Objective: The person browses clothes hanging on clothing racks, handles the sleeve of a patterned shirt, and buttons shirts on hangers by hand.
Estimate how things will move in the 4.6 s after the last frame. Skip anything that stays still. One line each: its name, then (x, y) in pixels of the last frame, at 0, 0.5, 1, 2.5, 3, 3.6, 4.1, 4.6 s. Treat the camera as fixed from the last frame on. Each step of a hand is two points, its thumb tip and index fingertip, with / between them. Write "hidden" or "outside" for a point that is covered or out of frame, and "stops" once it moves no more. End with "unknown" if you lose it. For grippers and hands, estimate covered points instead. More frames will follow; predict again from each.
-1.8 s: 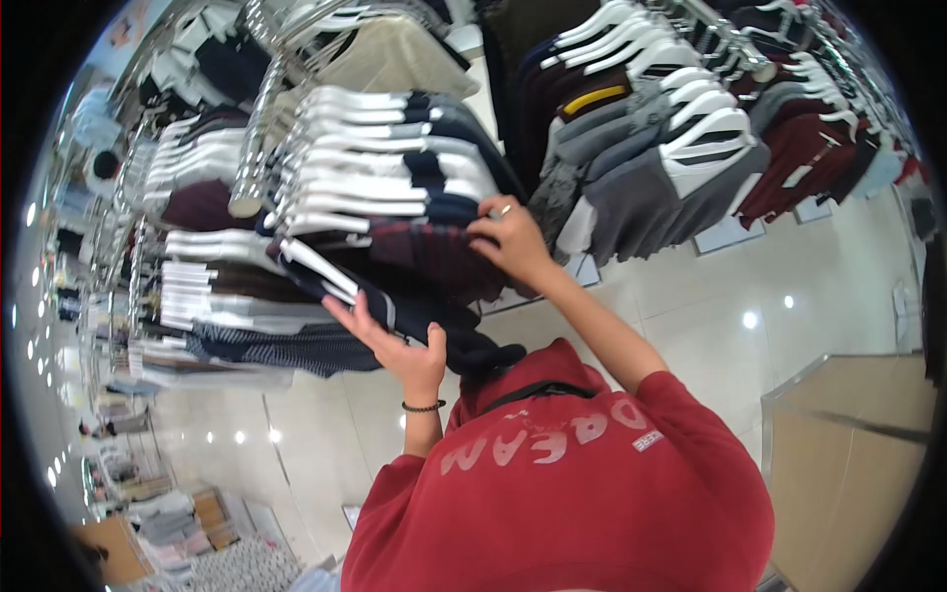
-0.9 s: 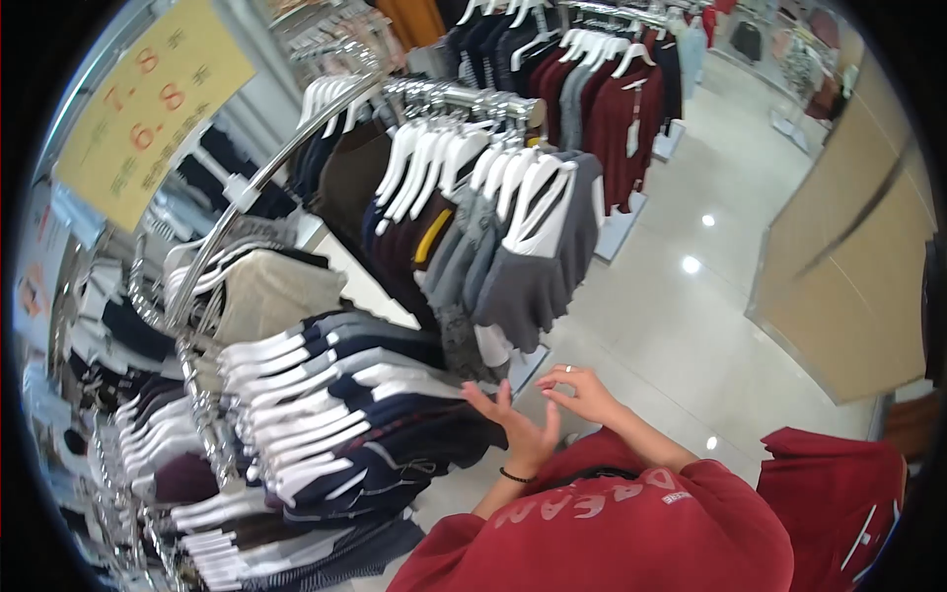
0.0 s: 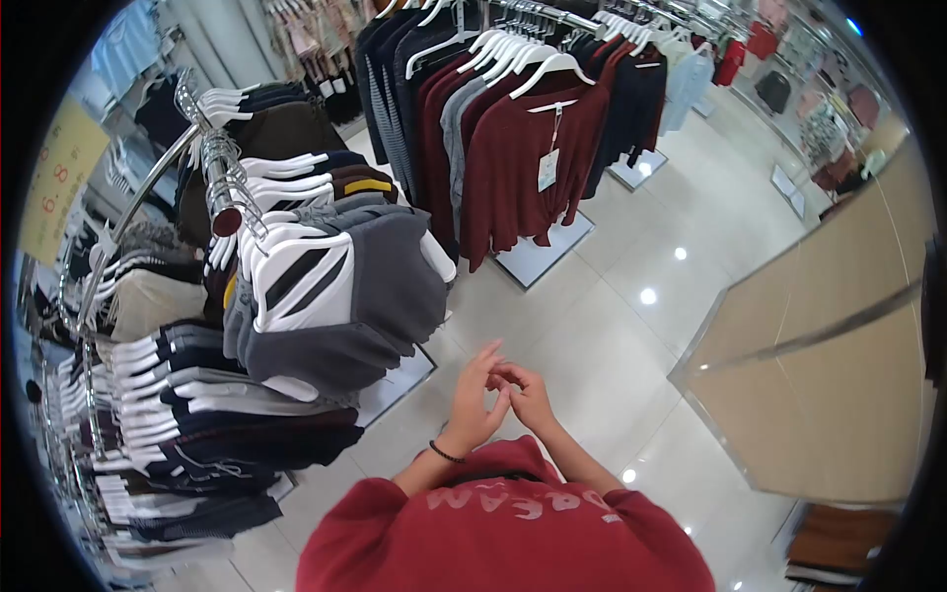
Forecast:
left hand: (506, 389)/(500, 357) (636, 305)/(648, 291) (657, 215)/(660, 212) (650, 29)/(628, 17) (644, 32)/(626, 22) (643, 27)/(635, 15) (643, 24)/(637, 15) (634, 29)/(628, 14)
right hand: (496, 380)/(487, 372) (599, 310)/(595, 307) (645, 226)/(639, 223) (708, 125)/(704, 125) (667, 55)/(669, 43) (645, 44)/(632, 22) (645, 46)/(640, 31) (643, 46)/(638, 32)

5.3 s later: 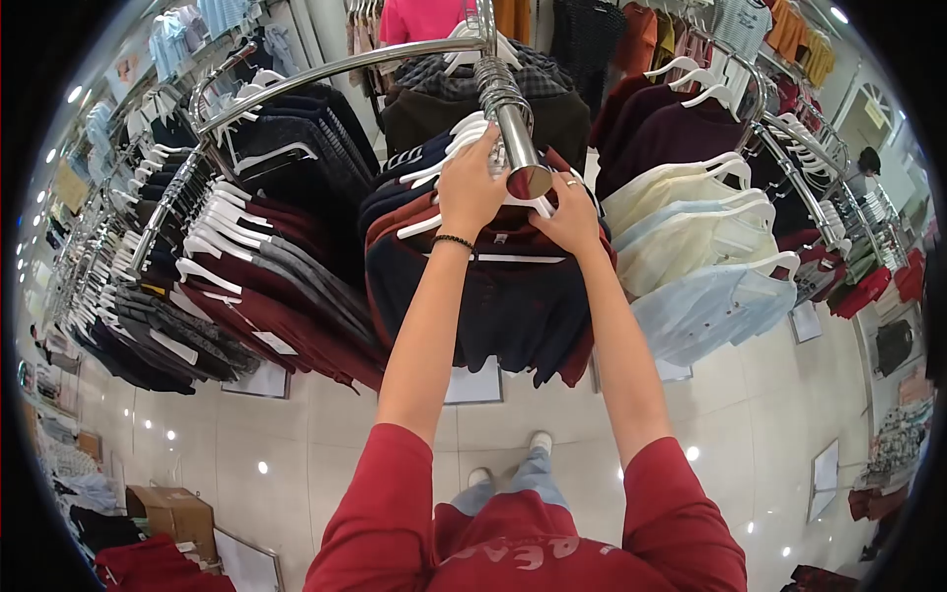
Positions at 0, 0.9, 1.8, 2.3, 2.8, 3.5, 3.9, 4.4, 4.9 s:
left hand: (508, 169)/(497, 127) (528, 161)/(488, 130) (521, 96)/(498, 99) (521, 100)/(501, 95) (514, 107)/(493, 104) (513, 113)/(504, 103) (503, 112)/(494, 105) (511, 110)/(498, 104) (513, 109)/(490, 106)
right hand: (532, 216)/(540, 179) (530, 205)/(538, 167) stops

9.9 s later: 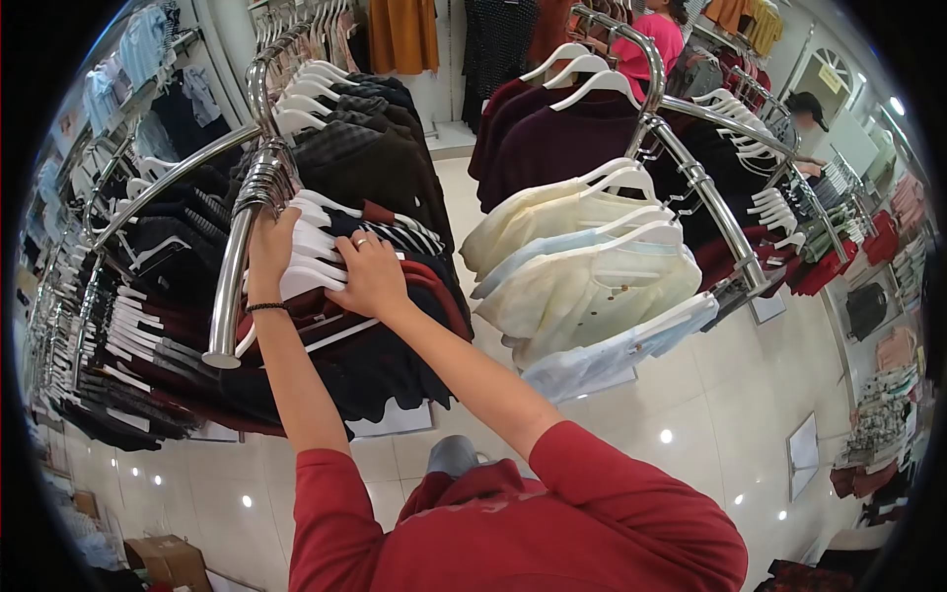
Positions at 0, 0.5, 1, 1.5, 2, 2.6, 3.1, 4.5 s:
left hand: (291, 207)/(285, 198) (289, 212)/(284, 200) (292, 211)/(284, 200) (310, 231)/(284, 201) (245, 251)/(258, 239) (257, 249)/(263, 232) (260, 245)/(265, 226) (260, 250)/(265, 234)

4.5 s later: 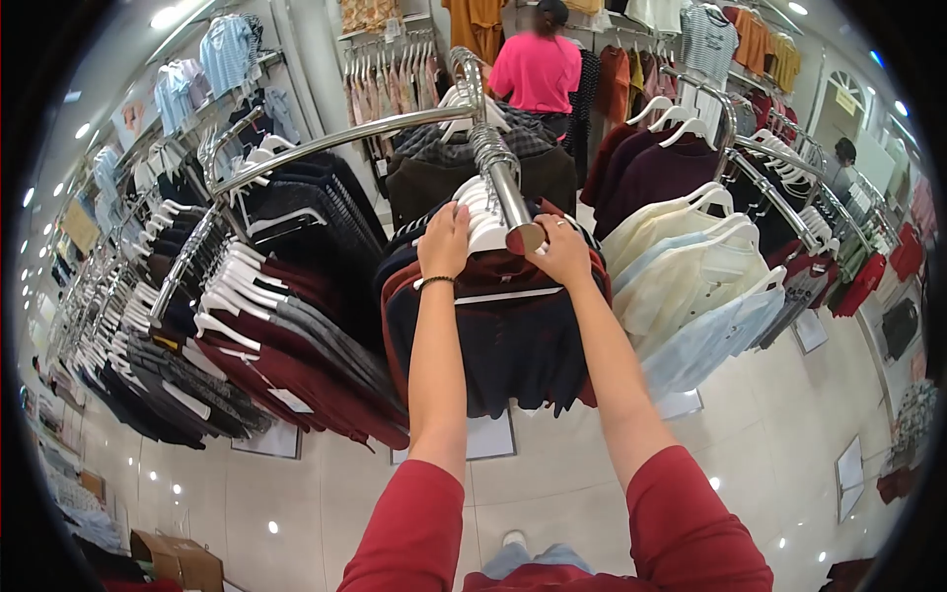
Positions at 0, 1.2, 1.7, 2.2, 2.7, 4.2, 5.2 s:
navy buttoned sweater: (503, 348) (503, 348) (503, 348) (503, 348) (503, 348) (512, 366) (496, 379)
rust-red sweater: (493, 271) (493, 271) (493, 271) (493, 271) (493, 271) (578, 309) (582, 356)
left hand: (463, 210)/(454, 204) (462, 210)/(456, 206) (460, 209)/(452, 206) (459, 209)/(452, 206) (462, 207)/(452, 205) (492, 386)/(464, 366) (550, 521)/(546, 526)
right hand: (525, 250)/(538, 222) (527, 251)/(540, 223) (522, 252)/(536, 224) (523, 251)/(537, 224) (523, 251)/(536, 222) (598, 485)/(603, 484) (627, 504)/(630, 509)

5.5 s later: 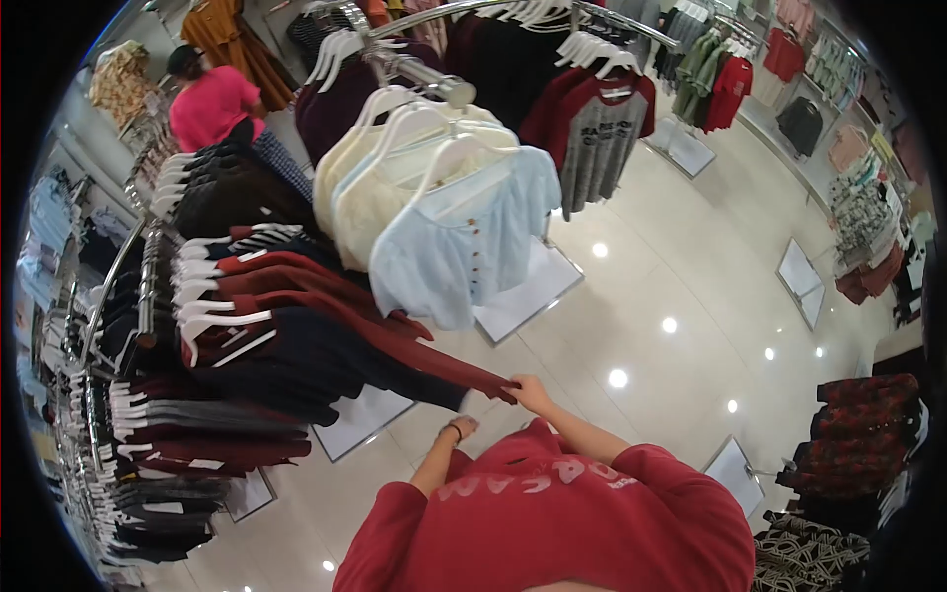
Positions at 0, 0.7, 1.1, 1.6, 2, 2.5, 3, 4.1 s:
rust-red sweater: (363, 329) (390, 301) (351, 280) hidden hidden hidden hidden hidden
left hand: (477, 420)/(477, 422) (513, 354)/(515, 349) (550, 289)/(550, 286) (506, 179)/(515, 172) (455, 195)/(438, 177) (607, 199)/(615, 190) (680, 265)/(688, 264) (748, 495)/(754, 500)
right hand: (501, 389)/(506, 389) (518, 330)/(520, 325) (546, 257)/(546, 260) (570, 169)/(592, 153) (531, 156)/(533, 149) (680, 238)/(678, 237) (732, 300)/(729, 300) (758, 551)/(758, 549)

